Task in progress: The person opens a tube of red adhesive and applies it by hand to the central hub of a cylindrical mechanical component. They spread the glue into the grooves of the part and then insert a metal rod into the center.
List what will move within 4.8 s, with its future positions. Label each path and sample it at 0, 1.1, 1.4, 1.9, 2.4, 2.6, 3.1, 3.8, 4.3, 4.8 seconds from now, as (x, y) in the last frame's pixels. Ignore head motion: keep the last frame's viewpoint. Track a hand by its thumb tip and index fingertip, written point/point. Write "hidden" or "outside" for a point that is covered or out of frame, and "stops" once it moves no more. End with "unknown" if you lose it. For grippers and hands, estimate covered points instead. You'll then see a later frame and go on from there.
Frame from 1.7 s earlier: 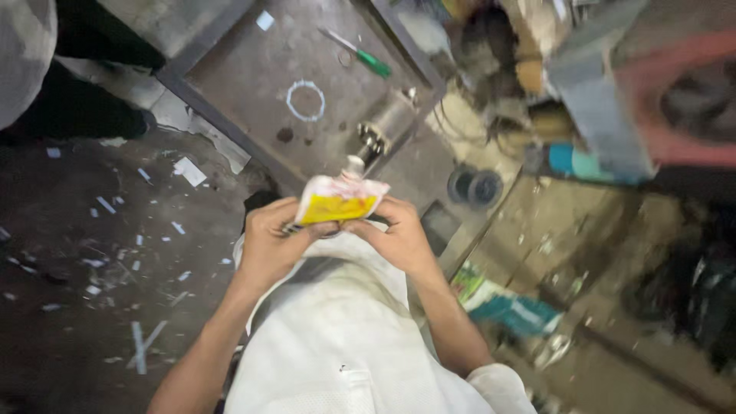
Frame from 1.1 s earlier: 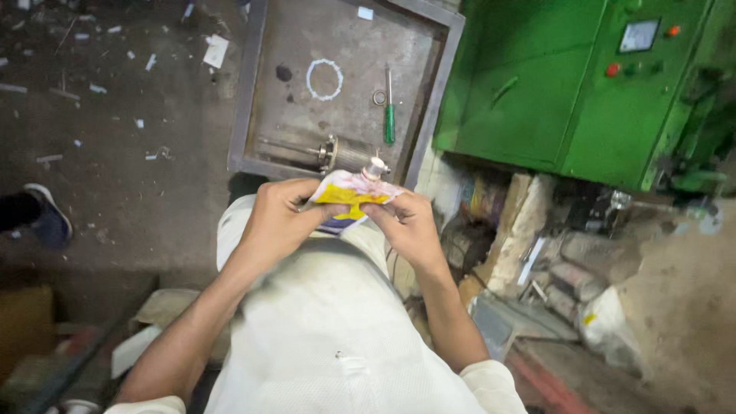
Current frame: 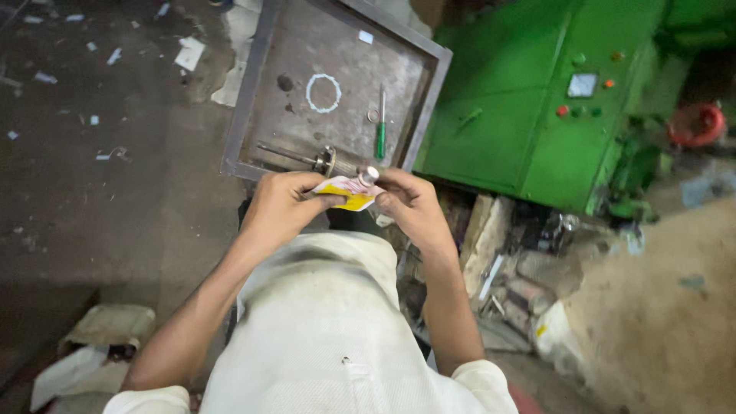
yellow and blue spouted pouch: (351, 198) (405, 131) (409, 113) (398, 109) (392, 118) (392, 124) (394, 130) (382, 159) stops
left hand: (333, 201)/(333, 186) (409, 119)/(400, 109) (409, 103)/(401, 97) (392, 102)/(385, 90) (380, 115)/(374, 103) (381, 121)/(377, 111) (387, 120)/(384, 115) (402, 116)/(389, 114) (398, 108)/(384, 113) (398, 109)/(383, 122)
right hand: (374, 198)/(367, 175) (414, 114)/(405, 104) (419, 98)/(411, 88) (409, 96)/(398, 87) (407, 99)/(391, 96) (406, 104)/(391, 103) (404, 108)/(389, 106) (381, 157)/(372, 148) (385, 154)/(375, 148) (386, 151)/(378, 148)

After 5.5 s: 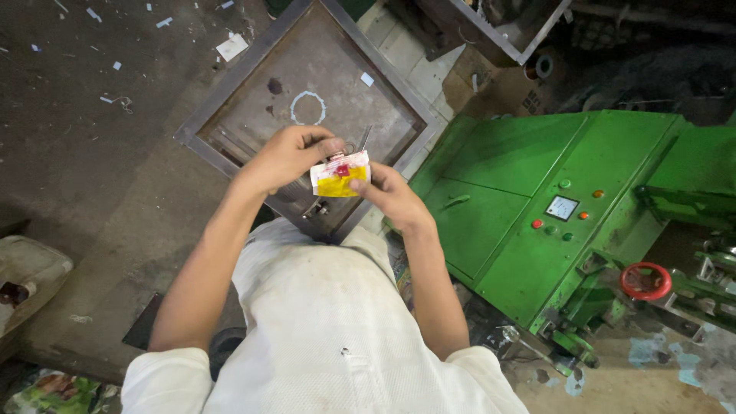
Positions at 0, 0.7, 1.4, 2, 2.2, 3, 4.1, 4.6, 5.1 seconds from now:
yellow and blue spouted pouch: (339, 181) (341, 179) (352, 173) (345, 182) (346, 184) (347, 194) (352, 209) (347, 209) (358, 191)
left hand: (341, 145)/(343, 150) (343, 145)/(346, 151) (348, 183)/(347, 123) (346, 191)/(352, 145) (346, 195)/(352, 155) (351, 198)/(353, 166) (356, 215)/(351, 184) (346, 213)/(345, 181) (354, 193)/(354, 156)
right hand: (350, 185)/(342, 173) (361, 170)/(348, 166) (375, 161)/(360, 159) (364, 179)/(360, 160) (365, 188)/(361, 164) (362, 194)/(362, 178) (364, 215)/(361, 189) (359, 211)/(353, 196) (394, 203)/(379, 180)

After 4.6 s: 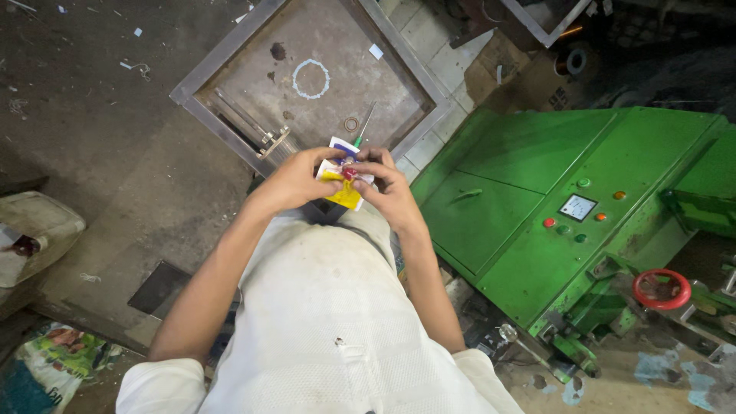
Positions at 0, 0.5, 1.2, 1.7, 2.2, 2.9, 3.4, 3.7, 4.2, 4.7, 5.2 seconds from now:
yellow and blue spouted pouch: (344, 185) (356, 167) (363, 128) (370, 122) (349, 110) (295, 55) stops
cylindrical metal rotor with shaft: (282, 149) (282, 149) (282, 149) (282, 149) (282, 149) (296, 170) (333, 163) (320, 147) (317, 138) (316, 133) (315, 142)
left hand: (340, 187)/(343, 155) (349, 165)/(354, 128) (347, 133)/(355, 85) (365, 142)/(360, 95) (336, 114)/(327, 98) (282, 181)/(320, 146) (325, 210)/(345, 147) (331, 199)/(339, 132) (335, 194)/(330, 122) (337, 189)/(327, 117) (332, 196)/(328, 125)
right hand: (354, 186)/(349, 170) (392, 181)/(377, 155) (417, 177)/(412, 161) (383, 186)/(421, 117) (421, 188)/(440, 130) (377, 197)/(398, 154) (365, 241)/(426, 217) (345, 217)/(417, 194) (341, 205)/(397, 176) (367, 219)/(396, 175) (350, 213)/(355, 168)

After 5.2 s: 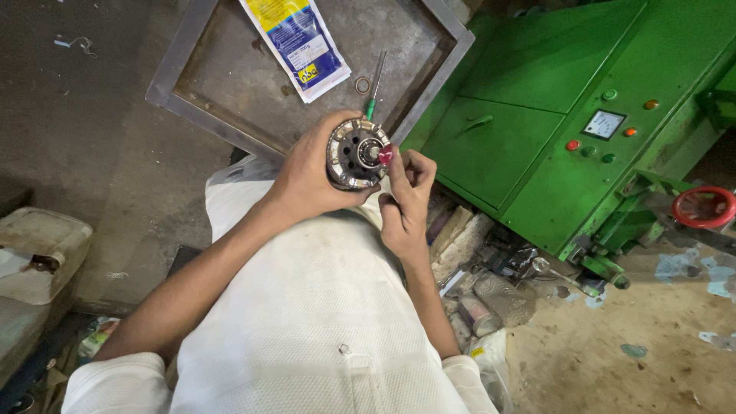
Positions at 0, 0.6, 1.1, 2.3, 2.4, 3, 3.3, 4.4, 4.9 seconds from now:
cylindrical metal rotor with shaft: (359, 154) (364, 153) (358, 147) (365, 154) (365, 155) (369, 159) (371, 154) (392, 151) (382, 152)
right hand: (388, 199)/(389, 152) (413, 202)/(400, 168) (386, 195)/(379, 142) (396, 201)/(383, 160) (402, 199)/(387, 161) (383, 194)/(373, 148) (404, 178)/(375, 156) (375, 239)/(369, 178) (391, 206)/(387, 150)

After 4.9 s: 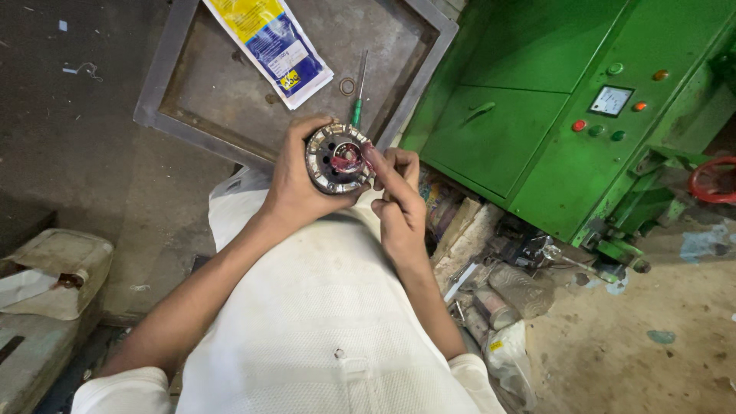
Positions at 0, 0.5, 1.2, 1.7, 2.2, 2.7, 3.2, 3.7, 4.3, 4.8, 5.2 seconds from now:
right hand: (378, 208)/(368, 152) (372, 203)/(366, 154) (366, 200)/(357, 149) (403, 179)/(370, 164) (383, 188)/(332, 165) (376, 223)/(345, 175) (378, 227)/(356, 179) (366, 222)/(340, 172) (403, 206)/(389, 167) (386, 181)/(358, 158) (399, 200)/(385, 158)

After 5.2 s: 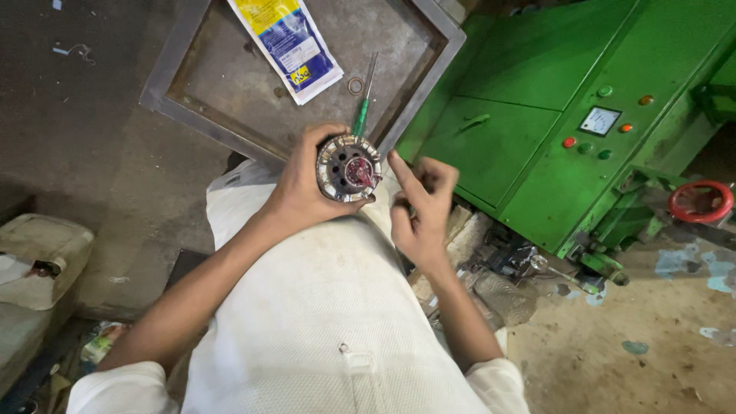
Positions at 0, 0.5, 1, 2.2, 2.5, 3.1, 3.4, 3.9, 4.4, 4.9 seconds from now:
cylindrical metal rotor with shaft: (348, 169) (342, 168) (348, 160) (352, 173) (352, 171) (336, 151) (336, 159) (340, 158) (342, 163) (350, 152)
left hand: (366, 201)/(338, 127) (351, 206)/(326, 121) (365, 194)/(346, 120) (371, 205)/(349, 131) (369, 204)/(348, 131) (363, 182)/(319, 113) (361, 192)/(324, 120) (364, 194)/(328, 121) (355, 203)/(345, 122) (373, 187)/(338, 109)
right hand: (403, 200)/(394, 158) (376, 196)/(381, 131) (384, 204)/(379, 147) (386, 224)/(380, 163) (376, 212)/(370, 162) (386, 218)/(384, 167) (380, 191)/(373, 153) (376, 208)/(366, 169) (389, 183)/(351, 148) (362, 190)/(375, 143)

